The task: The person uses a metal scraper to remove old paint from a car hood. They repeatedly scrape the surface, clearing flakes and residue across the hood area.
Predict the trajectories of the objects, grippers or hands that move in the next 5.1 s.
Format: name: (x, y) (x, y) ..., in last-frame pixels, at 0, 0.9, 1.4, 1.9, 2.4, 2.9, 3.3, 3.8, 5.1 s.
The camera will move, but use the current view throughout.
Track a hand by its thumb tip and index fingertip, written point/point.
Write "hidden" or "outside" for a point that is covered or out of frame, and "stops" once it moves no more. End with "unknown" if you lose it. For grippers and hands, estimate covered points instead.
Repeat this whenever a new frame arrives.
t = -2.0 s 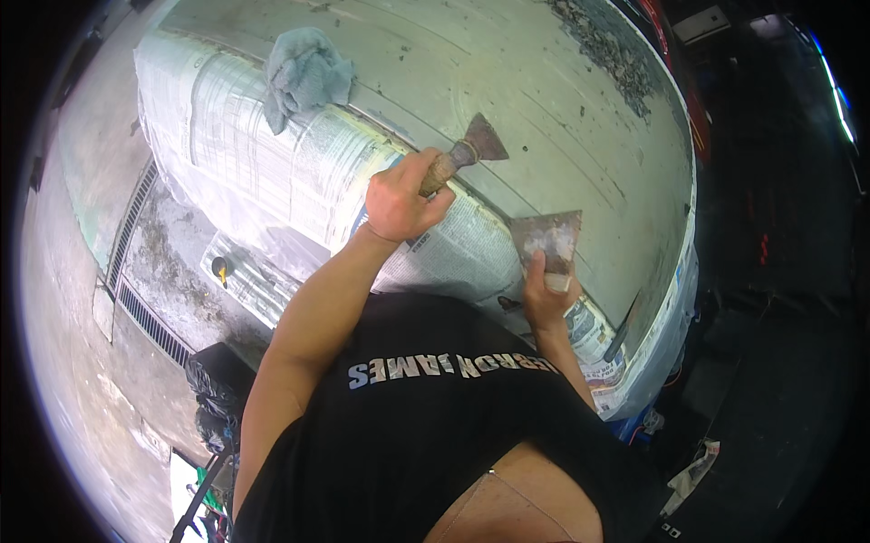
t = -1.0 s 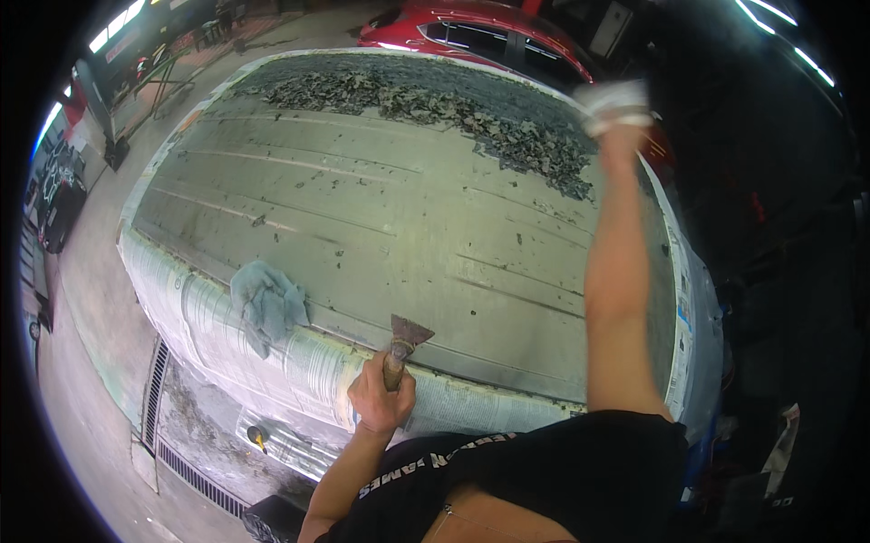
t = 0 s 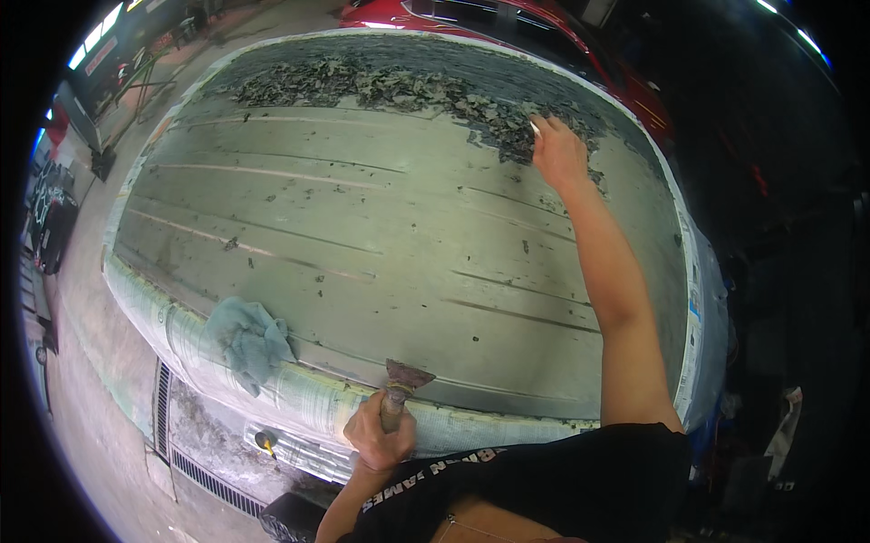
narrow putty knife with wooden handle: (398, 394) (402, 399) (402, 401) (400, 405) (358, 366) (321, 371) (336, 251) (485, 85) (453, 104)
wide metal scraper with white grip: (531, 132) (543, 118) (514, 159) (497, 143) (548, 150) (518, 124) (535, 112) (548, 130) (538, 124)
left hand: (398, 408)/(381, 389) (400, 414)/(384, 394) (399, 418)/(383, 397) (400, 421)/(378, 400) (366, 397)/(343, 373) (333, 393)/(312, 375) (337, 286)/(318, 264) (500, 84)/(479, 89) (461, 104)/(442, 109)
right hand: (541, 132)/(538, 120) (562, 134)/(556, 126) (542, 165)/(530, 157) (527, 150)/(514, 140) (569, 161)/(558, 152) (549, 135)/(541, 126) (554, 114)/(545, 106) (563, 146)/(557, 137) (555, 140)/(555, 136)

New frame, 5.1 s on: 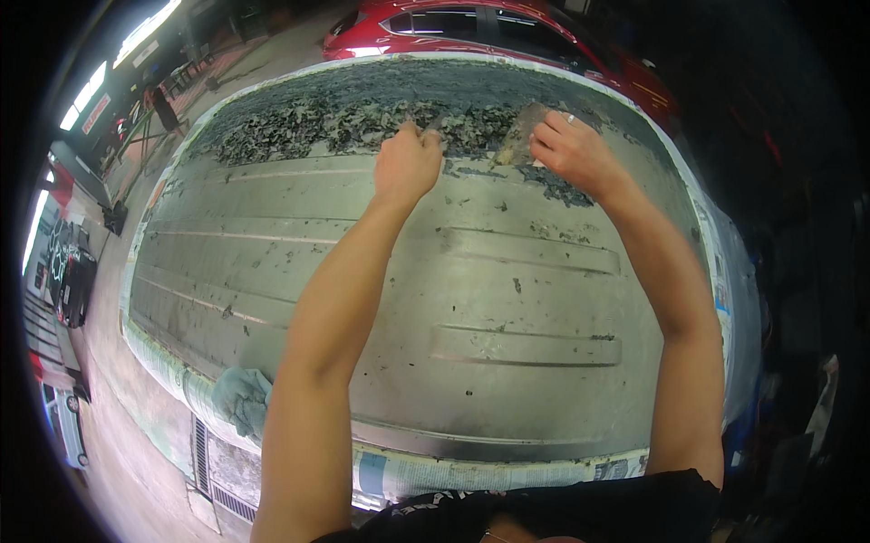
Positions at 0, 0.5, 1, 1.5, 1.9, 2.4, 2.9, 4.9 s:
narrow putty knife with wooden handle: (427, 133) (419, 133) (328, 259) (275, 328) (289, 359) (300, 376) (305, 405) (318, 427)
wide metal scraper with white grip: (523, 138) (541, 125) (507, 193) (517, 189) (509, 180) (488, 173) (564, 135) (573, 226)
left hand: (434, 132)/(417, 140) (429, 132)/(411, 136) (318, 277)/(312, 272) (274, 357)/(272, 345) (287, 389)/(281, 375) (299, 405)/(292, 390) (311, 435)/(299, 416) (326, 454)/(309, 433)
right hand: (545, 153)/(545, 149) (569, 132)/(564, 126) (541, 197)/(526, 192) (554, 186)/(531, 179) (549, 178)/(525, 173) (517, 164)/(501, 161) (567, 124)/(565, 119) (609, 226)/(594, 216)

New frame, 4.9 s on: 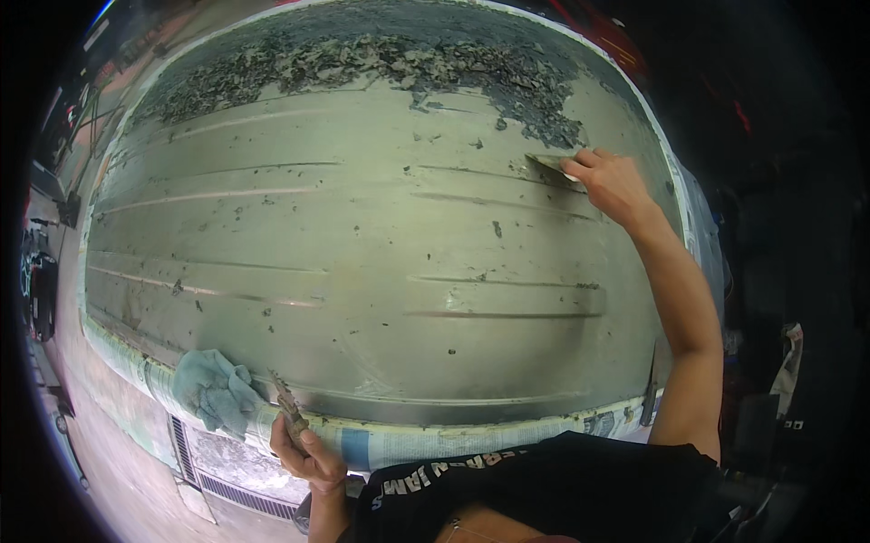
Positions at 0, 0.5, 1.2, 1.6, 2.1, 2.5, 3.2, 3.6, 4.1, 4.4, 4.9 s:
wide metal scraper with white grip: (552, 166) (571, 155) (634, 144) (576, 113) (540, 96) (592, 135) (511, 101) (566, 131) (544, 115) (560, 118) (572, 124)
right hand: (591, 168)/(575, 156) (594, 167)/(581, 161) (634, 131)/(635, 126) (584, 106)/(588, 102) (554, 89)/(559, 84) (599, 125)/(605, 119) (530, 86)/(535, 87) (575, 116)/(582, 110) (556, 106)/(561, 101) (567, 106)/(576, 92) (567, 107)/(575, 96)

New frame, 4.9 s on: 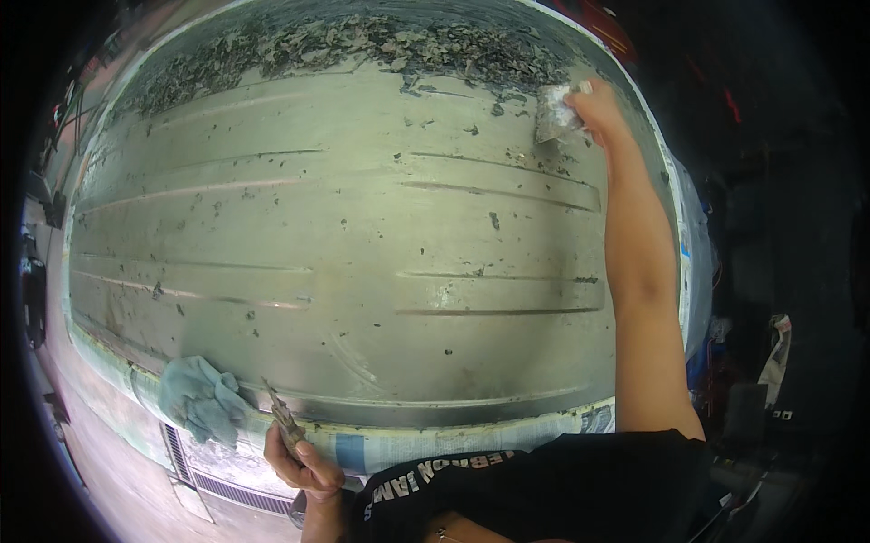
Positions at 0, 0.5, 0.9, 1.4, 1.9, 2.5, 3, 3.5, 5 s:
narrow putty knife with wooden handle: (283, 413) (278, 410) (282, 410) (281, 415) (279, 412) (281, 407) (297, 347) (517, 134) (462, 86)
wide metal scraper with white grip: (559, 111) (536, 108) (517, 112) (525, 112) (621, 121) (599, 165) (640, 160) (695, 217) (674, 182)
left hand: (297, 447)/(271, 422) (295, 441)/(271, 418) (295, 442)/(270, 417) (296, 447)/(271, 422) (292, 444)/(268, 418) (292, 439)/(270, 414) (306, 379)/(278, 351) (523, 155)/(505, 142) (466, 96)/(463, 111)
right hand: (554, 94)/(562, 83) (555, 93)/(563, 84) (537, 90)/(542, 80) (538, 92)/(547, 81) (619, 110)/(619, 108) (603, 150)/(602, 147) (648, 150)/(643, 142) (711, 209)/(708, 192) (691, 185)/(689, 167)

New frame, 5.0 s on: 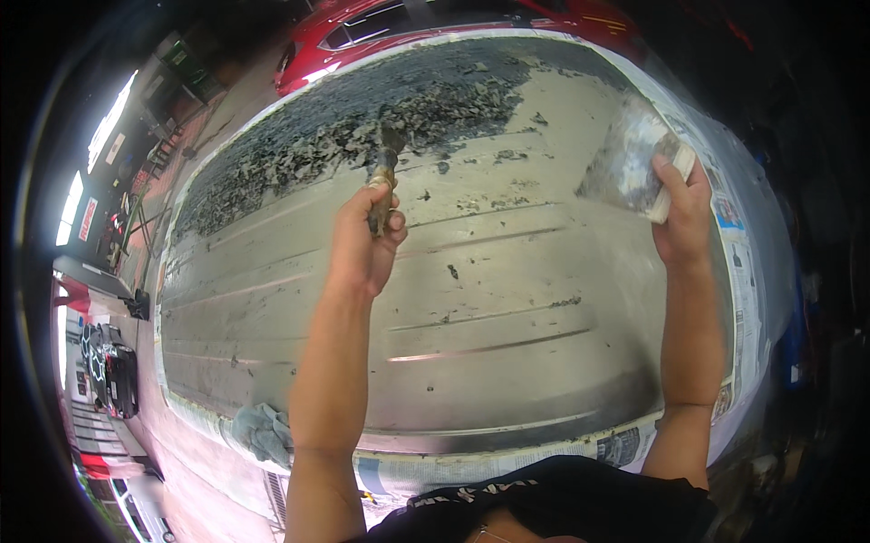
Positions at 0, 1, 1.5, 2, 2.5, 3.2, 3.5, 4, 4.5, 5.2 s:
narrow putty knife with wooden handle: (385, 171) (373, 187) (413, 138) (399, 72) (420, 88) (445, 148) (410, 150) (404, 80) (421, 144) (415, 184)
wide metal scraper with white grip: (636, 163) (412, 181) (385, 135) (372, 129) (361, 126) (334, 145) (339, 156) (355, 159) (365, 137) (359, 176)
left hand: (389, 179)/(397, 189) (385, 199)/(406, 193) (402, 142)/(426, 157) (356, 144)/(336, 122) (350, 146)/(339, 125) (326, 160)/(320, 147) (331, 162)/(329, 149) (351, 184)/(341, 168) (359, 159)/(350, 152) (333, 189)/(334, 186)
right hand: (653, 157)/(649, 136) (434, 200)/(442, 195) (418, 166)/(425, 150) (406, 86)/(407, 59) (438, 107)/(428, 90) (447, 150)/(443, 131) (419, 157)/(415, 132) (413, 94)/(418, 90) (420, 159)/(428, 145) (448, 181)/(422, 165)

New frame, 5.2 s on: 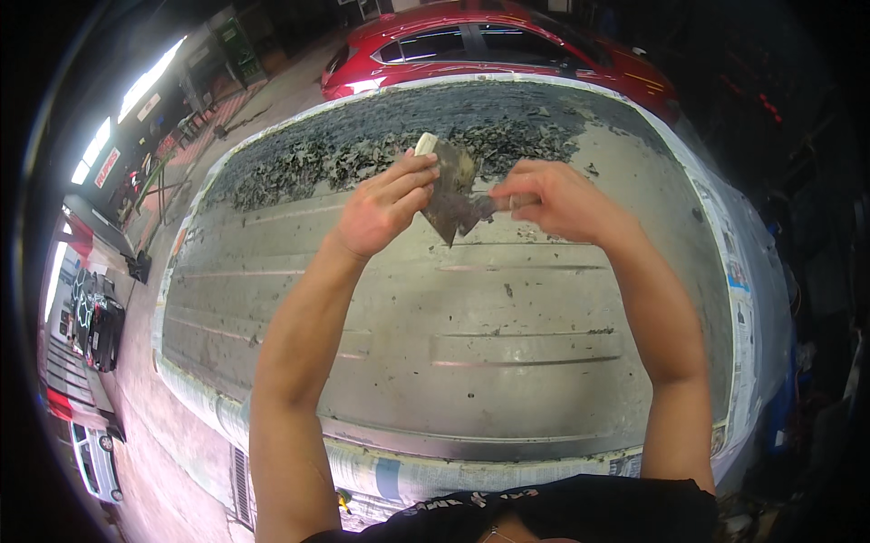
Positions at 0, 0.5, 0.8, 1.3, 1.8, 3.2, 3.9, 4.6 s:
narrow putty knife with wooden handle: (495, 205) (523, 169) (559, 185) (541, 171) (529, 170) (553, 173) (564, 177) (556, 181)
wide metal scraper with white grip: (447, 186) (432, 198) (336, 240) (314, 301) (330, 297) (328, 302) (314, 304) (333, 297)
left hand: (419, 193)/(423, 189) (399, 199)/(407, 195) (321, 265)/(317, 254) (320, 316)/(309, 310) (332, 319)/(315, 309) (334, 323)/(318, 316) (328, 324)/(312, 317) (346, 317)/(332, 310)
right hand: (524, 209)/(505, 189) (537, 178)/(523, 165) (566, 177)/(564, 163) (545, 178)/(550, 169) (533, 179)/(540, 166) (557, 179)/(559, 176) (558, 179)/(562, 175) (550, 177)/(556, 172)

